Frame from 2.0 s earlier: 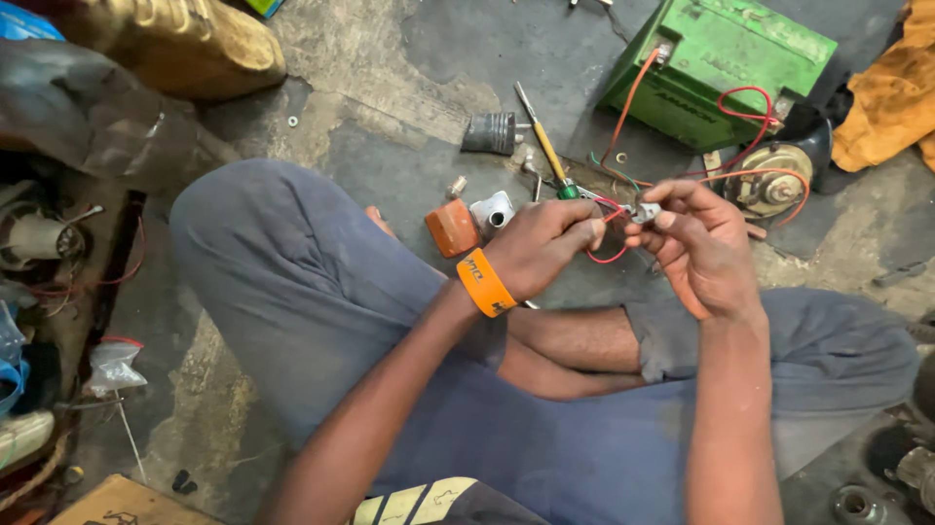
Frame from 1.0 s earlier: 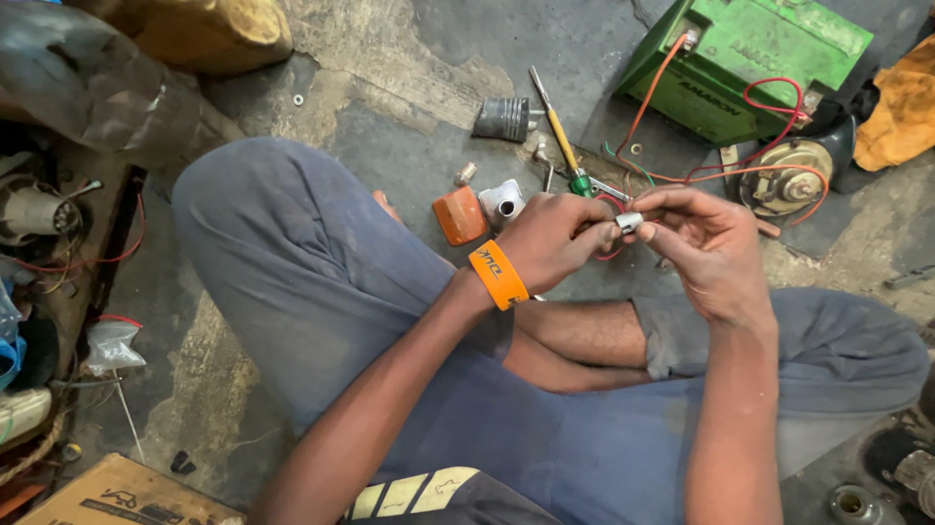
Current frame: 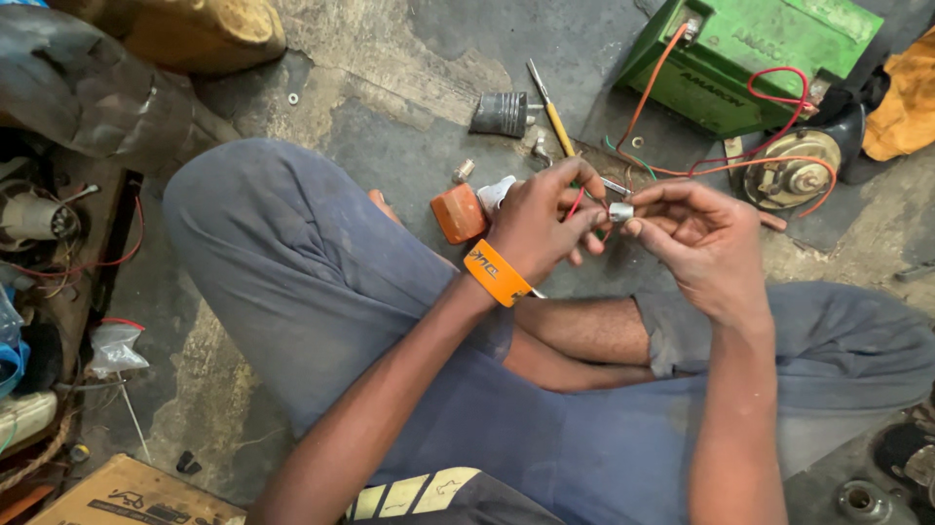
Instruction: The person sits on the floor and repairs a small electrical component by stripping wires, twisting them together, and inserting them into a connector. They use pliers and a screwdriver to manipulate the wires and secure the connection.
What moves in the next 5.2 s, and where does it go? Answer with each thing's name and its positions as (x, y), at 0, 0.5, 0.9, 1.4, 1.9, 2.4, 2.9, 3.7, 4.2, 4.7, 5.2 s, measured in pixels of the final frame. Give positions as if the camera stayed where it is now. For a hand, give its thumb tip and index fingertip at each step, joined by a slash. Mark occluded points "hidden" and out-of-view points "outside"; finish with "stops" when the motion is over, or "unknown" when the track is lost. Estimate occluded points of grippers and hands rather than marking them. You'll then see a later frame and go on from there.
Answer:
small silver bulb socket: (621, 211) (617, 213) (615, 210) (609, 212) (617, 215) (618, 219) (609, 223) (619, 248) (621, 255) (611, 211) (623, 232)
red socket lead wires: (577, 201) (578, 204) (576, 199) (603, 171) (589, 212) (650, 205) (634, 221) (710, 218) (716, 258) (712, 193) (645, 169)
left hand: (596, 212)/(597, 204) (591, 215)/(588, 184) (605, 207)/(610, 179) (604, 214)/(617, 192) (622, 225)/(621, 214) (619, 234)/(614, 203) (614, 238)/(617, 208) (618, 263)/(608, 242) (615, 261)/(616, 259) (607, 213)/(610, 226) (625, 234)/(624, 247)
right hand: (636, 227)/(639, 197) (634, 228)/(633, 197) (634, 227)/(632, 192) (632, 225)/(627, 200) (638, 215)/(649, 211) (688, 194)/(688, 191) (643, 218)/(647, 213) (830, 185)/(824, 195) (897, 174)/(854, 163) (705, 190)/(658, 189) (650, 204)/(642, 201)

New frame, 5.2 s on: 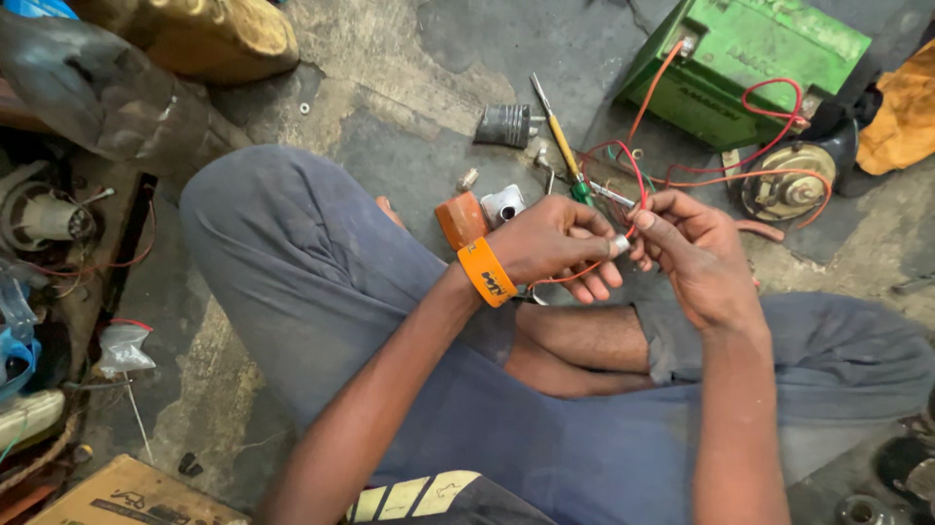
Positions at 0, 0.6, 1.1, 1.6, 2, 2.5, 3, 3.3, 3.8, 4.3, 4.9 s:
small silver bulb socket: (619, 244) (615, 243) (607, 240) (609, 245) (617, 233) (620, 227) (628, 224) (628, 223) (627, 229) (628, 230) (632, 236)
red socket lead wires: (640, 182) (699, 187) (673, 230) (632, 254) (600, 229) (603, 223) (597, 244) (604, 243) (611, 221) (629, 230) (650, 241)
left hand: (621, 245)/(621, 258) (607, 244)/(612, 246) (595, 244)/(598, 249) (597, 240)/(604, 257) (599, 241)/(613, 220) (603, 231)/(608, 214) (604, 224)/(614, 210) (606, 222)/(612, 208) (612, 231)/(615, 213) (606, 227)/(619, 211) (614, 237)/(630, 217)
right hand: (646, 216)/(638, 213) (706, 196)/(695, 193) (704, 238)/(704, 247) (611, 264)/(606, 232) (625, 249)/(618, 222) (634, 241)/(626, 217) (636, 240)/(635, 217) (637, 243)/(639, 215) (636, 246)/(638, 218) (636, 242)/(636, 216) (646, 248)/(649, 224)

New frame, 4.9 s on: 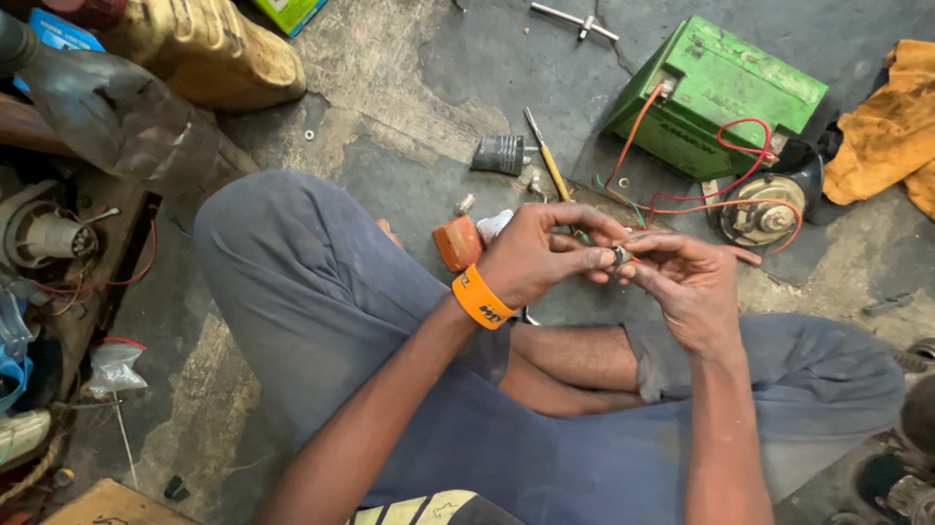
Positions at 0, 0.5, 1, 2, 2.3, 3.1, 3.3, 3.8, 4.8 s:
small silver bulb socket: (618, 257) (622, 259) (631, 253) (615, 256) (617, 260) (621, 301) (616, 306) (615, 315) (626, 302)
red socket lead wires: (636, 261) (638, 259) (635, 274) (628, 303) (629, 311) (634, 319) (628, 315) (636, 342) (644, 318)
left hand: (603, 257)/(617, 238) (607, 262)/(619, 246) (615, 268)/(630, 242) (603, 247)/(626, 253) (603, 256)/(626, 252) (607, 305)/(641, 298) (612, 307)/(636, 305) (608, 320)/(635, 315) (613, 308)/(638, 304)
right hand: (631, 270)/(634, 247) (628, 275)/(638, 243) (633, 277)/(653, 251) (639, 283)/(635, 270) (636, 280)/(633, 278) (637, 307)/(618, 309) (630, 304)/(623, 306) (627, 338)/(623, 339) (643, 311)/(646, 308)

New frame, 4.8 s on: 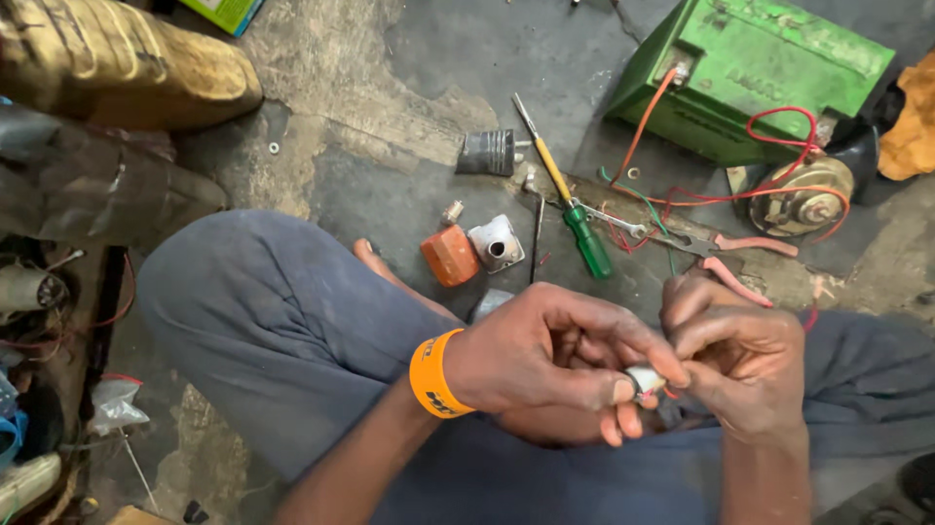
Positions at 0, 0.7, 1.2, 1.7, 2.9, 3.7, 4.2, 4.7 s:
small silver bulb socket: (644, 381) (647, 379) (649, 386) (624, 390) (617, 357) (613, 367) (617, 350) (640, 407)
red socket lead wires: (671, 392) (679, 395) (702, 410) outside (620, 479) (643, 510) (620, 480) (643, 515)
left hand: (628, 389)/(661, 384) (629, 382)/(662, 387) (638, 387)/(671, 399) (617, 388)/(649, 391) (613, 401)/(625, 338) (608, 378)/(611, 362) (611, 368)/(606, 347) (641, 465)/(641, 455)
right hand: (670, 377)/(674, 366) (687, 351)/(669, 353) (694, 362)/(684, 348) (652, 386)/(654, 362) (625, 379)/(620, 375) (656, 408)/(619, 407) (616, 381)/(615, 356) (632, 389)/(624, 379)

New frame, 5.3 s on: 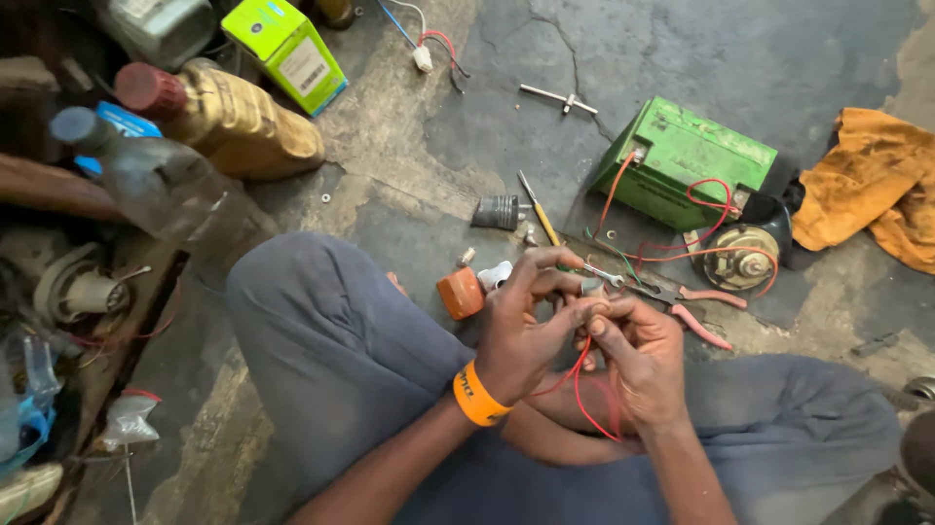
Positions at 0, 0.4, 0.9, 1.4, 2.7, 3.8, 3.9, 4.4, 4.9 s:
small silver bulb socket: (592, 289) hidden hidden hidden (622, 258) (589, 277) (589, 277) (590, 276) (574, 279)
red socket lead wires: (580, 391) (572, 387) (581, 375) (502, 292) (474, 236) (483, 239) (485, 240) (489, 239) (482, 246)
left hand: (592, 304)/(578, 262) (606, 329)/(601, 305) (599, 313)/(602, 289) (488, 214)/(477, 204) (576, 294)/(572, 240) (575, 300)/(577, 266) (578, 299)/(575, 270) (580, 291)/(564, 278) (580, 288)/(571, 267)
right hand: (598, 324)/(594, 318) (593, 331)/(581, 323) (593, 313)/(578, 307) (643, 245)/(634, 235) (638, 279)/(645, 251) (614, 281)/(603, 257) (614, 279)/(604, 255) (605, 280)/(601, 260) (596, 277)/(597, 263)

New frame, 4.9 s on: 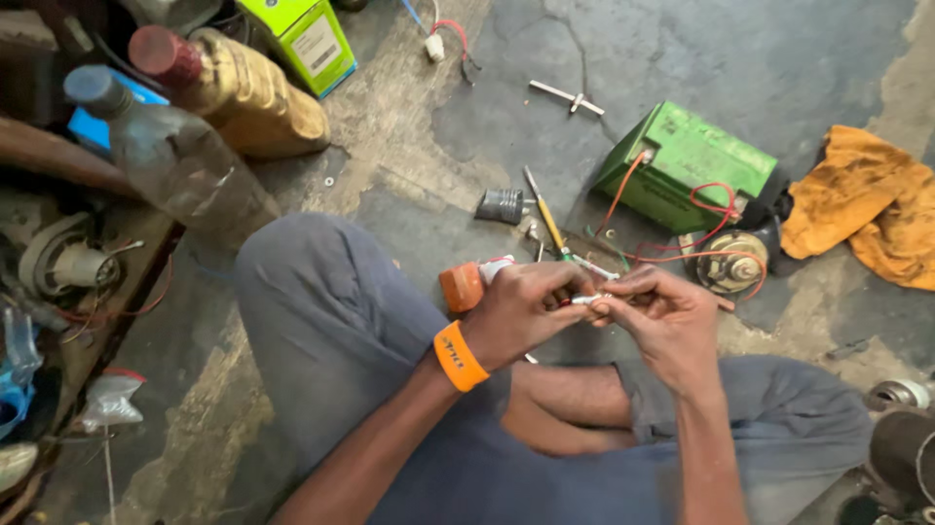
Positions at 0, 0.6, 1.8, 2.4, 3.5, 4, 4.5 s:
small silver bulb socket: (587, 299) (601, 317) (582, 342) (570, 378) (586, 361) stops
red socket lead wires: (498, 260) (502, 267) (526, 263) (558, 280) (553, 271) (517, 270) (512, 280)
left hand: (596, 309)/(588, 288) (588, 326)/(598, 309) (584, 355)/(590, 334) (539, 383)/(554, 378) (580, 368)/(581, 344) (583, 370)/(585, 345) (580, 371)/(579, 351)
right hand: (607, 299)/(609, 285) (627, 333)/(619, 306) (600, 369)/(605, 343) (584, 402)/(589, 391) (592, 380)/(595, 351) (596, 385)/(594, 361) (601, 378)/(596, 352)

